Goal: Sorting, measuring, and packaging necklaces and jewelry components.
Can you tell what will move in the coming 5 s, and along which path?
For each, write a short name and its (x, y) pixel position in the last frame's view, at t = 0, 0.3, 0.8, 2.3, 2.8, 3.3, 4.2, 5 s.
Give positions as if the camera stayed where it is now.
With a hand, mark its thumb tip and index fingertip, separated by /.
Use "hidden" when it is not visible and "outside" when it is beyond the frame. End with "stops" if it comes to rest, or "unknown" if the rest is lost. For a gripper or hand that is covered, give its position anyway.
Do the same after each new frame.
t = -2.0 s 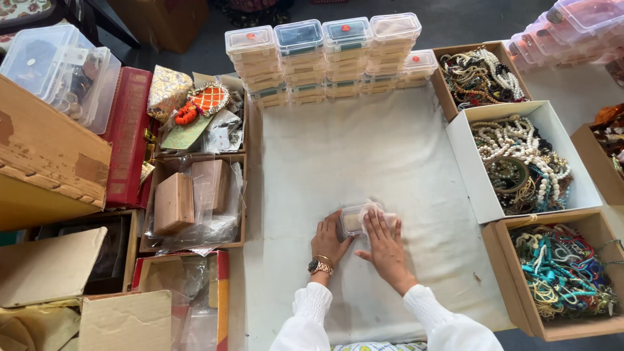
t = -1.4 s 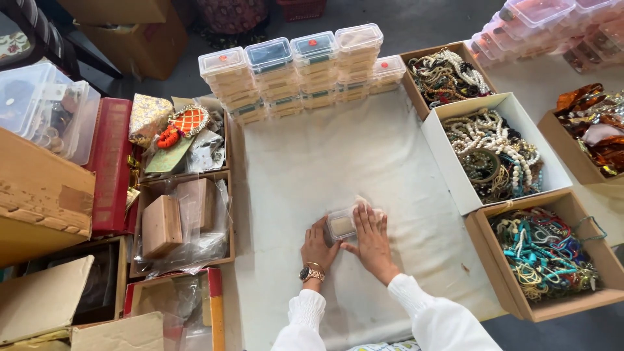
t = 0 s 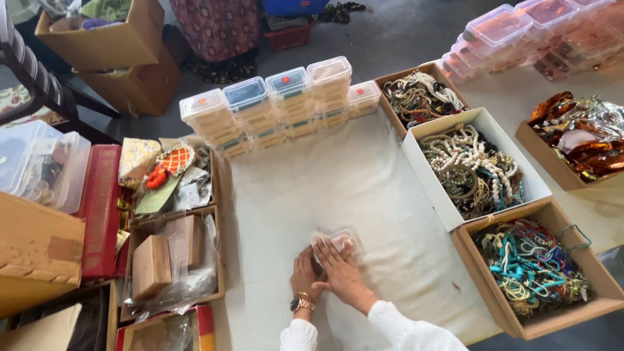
small clear plastic lidded box: (338, 245) (333, 250) (343, 247) (382, 188) (382, 110) (366, 92) (357, 86) (359, 88)
pale pink cloth: (336, 244) (351, 236) (373, 248) (391, 252) (391, 252) (391, 252) (391, 252) (377, 233)
left hand: (326, 267)/(311, 245) (331, 268)/(312, 245) (334, 272)/(320, 239) (343, 252)/(316, 235) (333, 251)/(314, 234) stops
right hand: (311, 288)/(317, 245) (344, 259)/(340, 235) (385, 257)/(374, 245) (386, 207)/(380, 192) (383, 122)/(381, 109) (369, 100)/(365, 97) (356, 97)/(357, 95) (371, 231)/(372, 226)

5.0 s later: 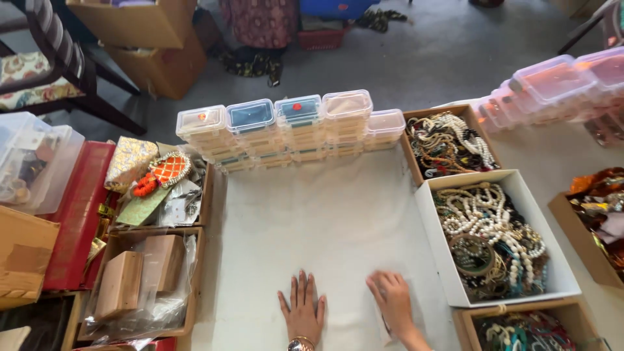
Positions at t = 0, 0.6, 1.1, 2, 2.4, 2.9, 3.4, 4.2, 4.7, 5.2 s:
pale pink cloth: (376, 285) (332, 292) stops
left hand: (323, 297)/(310, 276) (302, 332)/(294, 305) (299, 336)/(293, 312) (297, 313)/(284, 296) (296, 309)/(285, 296) (297, 308)/(287, 295) (296, 306)/(286, 294) stops
right hand: (370, 284)/(372, 279) (333, 304)/(328, 292) (342, 336)/(355, 303) (562, 350)/(556, 342) outside/(550, 350) outside outside outside outside outside

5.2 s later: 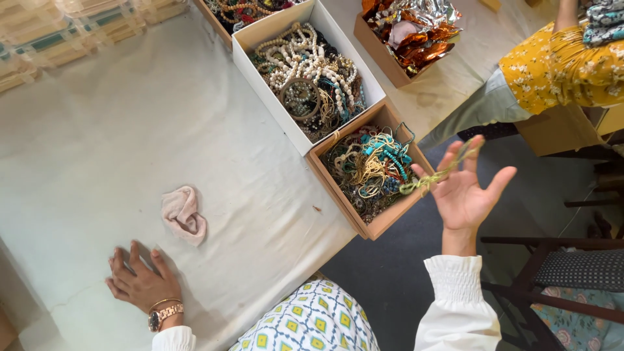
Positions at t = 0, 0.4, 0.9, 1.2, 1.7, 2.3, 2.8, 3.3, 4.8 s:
pale pink cloth: (183, 214) (183, 214) (183, 214) (183, 214) (190, 228) (245, 208) (228, 202) (226, 207) (226, 207)
thin green bead necklace: (437, 174) (384, 181) (236, 224) (206, 245) (153, 266) (144, 267) (144, 250) (175, 257) (183, 247)
left hand: (153, 250)/(136, 247) (152, 251)/(139, 246) (245, 249)/(229, 244) (185, 258)/(197, 252) (138, 278)/(154, 265) (158, 271)/(151, 270) (166, 251)/(159, 252) (165, 253)/(171, 250) (178, 255)/(170, 256)
right hand: (517, 170)/(480, 145) (458, 168)/(395, 132) (284, 174)/(219, 171) (227, 235)/(214, 204) (207, 242)/(195, 227) (261, 222)/(263, 211) (233, 228)/(229, 222) (185, 256)/(178, 248) (197, 243)/(195, 233)

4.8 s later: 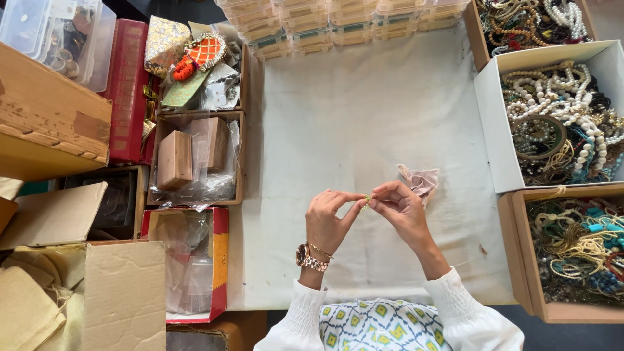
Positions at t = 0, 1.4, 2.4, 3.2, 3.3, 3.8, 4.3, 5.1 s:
thin green bead necklace: (367, 198) (367, 199) (351, 202) (363, 201) (366, 203) (363, 203) (366, 206) (384, 198)
left hand: (365, 201)/(359, 199) (330, 193)/(331, 195) (326, 185)/(334, 187) (357, 203)/(358, 195) (356, 202)/(357, 194) (361, 206)/(359, 197) (377, 218)/(378, 200) (340, 209)/(342, 208)
right hand: (374, 202)/(376, 194) (434, 175)/(426, 180) (364, 208)/(357, 195) (382, 197)/(375, 189) (382, 197)/(377, 191) (368, 211)/(365, 194) (378, 205)/(373, 196) (441, 180)/(441, 172)

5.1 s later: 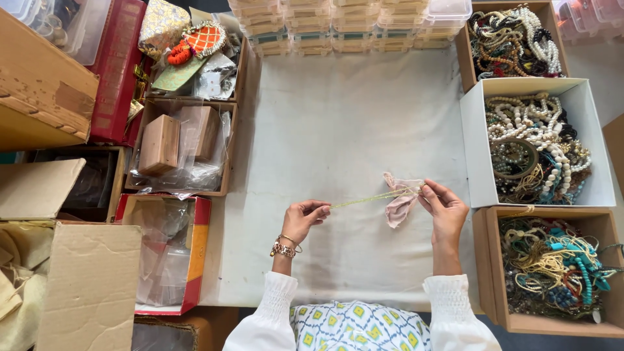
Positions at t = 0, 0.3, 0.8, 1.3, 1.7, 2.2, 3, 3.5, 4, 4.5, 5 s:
pale pink cloth: (401, 200) (401, 200) (401, 200) (401, 200) (397, 204) (390, 196) (338, 173) (375, 158) (385, 153) (387, 151) (388, 162)
thin green bead necklace: (371, 199) (363, 199) (356, 197) (364, 175) (358, 184) (358, 184) (365, 175) (353, 181) (356, 180) stops
left hand: (326, 207)/(328, 206) (317, 205)/(318, 202) (321, 198)/(321, 195) (321, 194)/(320, 191) (312, 203)/(309, 198) (321, 202)/(317, 196) (322, 195)/(318, 193) stops
right hand: (426, 187)/(427, 179) (416, 191)/(417, 184) (392, 185)/(391, 180) (407, 159)/(406, 153) (402, 192)/(404, 180) (393, 200)/(394, 194) (347, 186)/(343, 176) (387, 170)/(379, 160) (400, 167)/(391, 159) (392, 164)/(389, 161) (399, 170)/(393, 161)

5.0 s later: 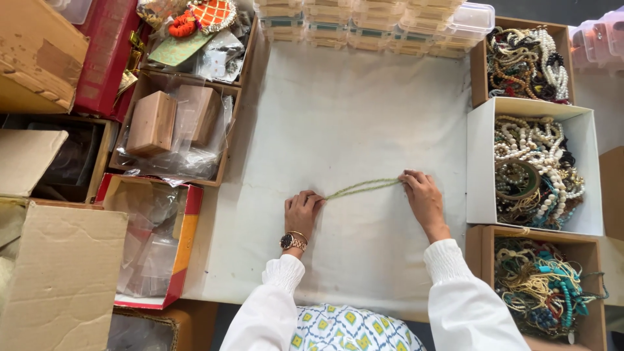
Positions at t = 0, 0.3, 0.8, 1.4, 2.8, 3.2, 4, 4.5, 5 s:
pale pink cloth: (407, 177) (406, 178) (340, 196) (354, 189) (402, 180) (397, 187) (394, 178) (391, 180) (370, 186)
right hand: (406, 183)/(401, 174) (406, 185)/(400, 179) (347, 214)/(337, 198) (363, 207)/(351, 191) (405, 184)/(399, 174) (390, 194)/(393, 186) (394, 186)/(389, 173) (392, 187)/(386, 176) (374, 197)/(366, 183)

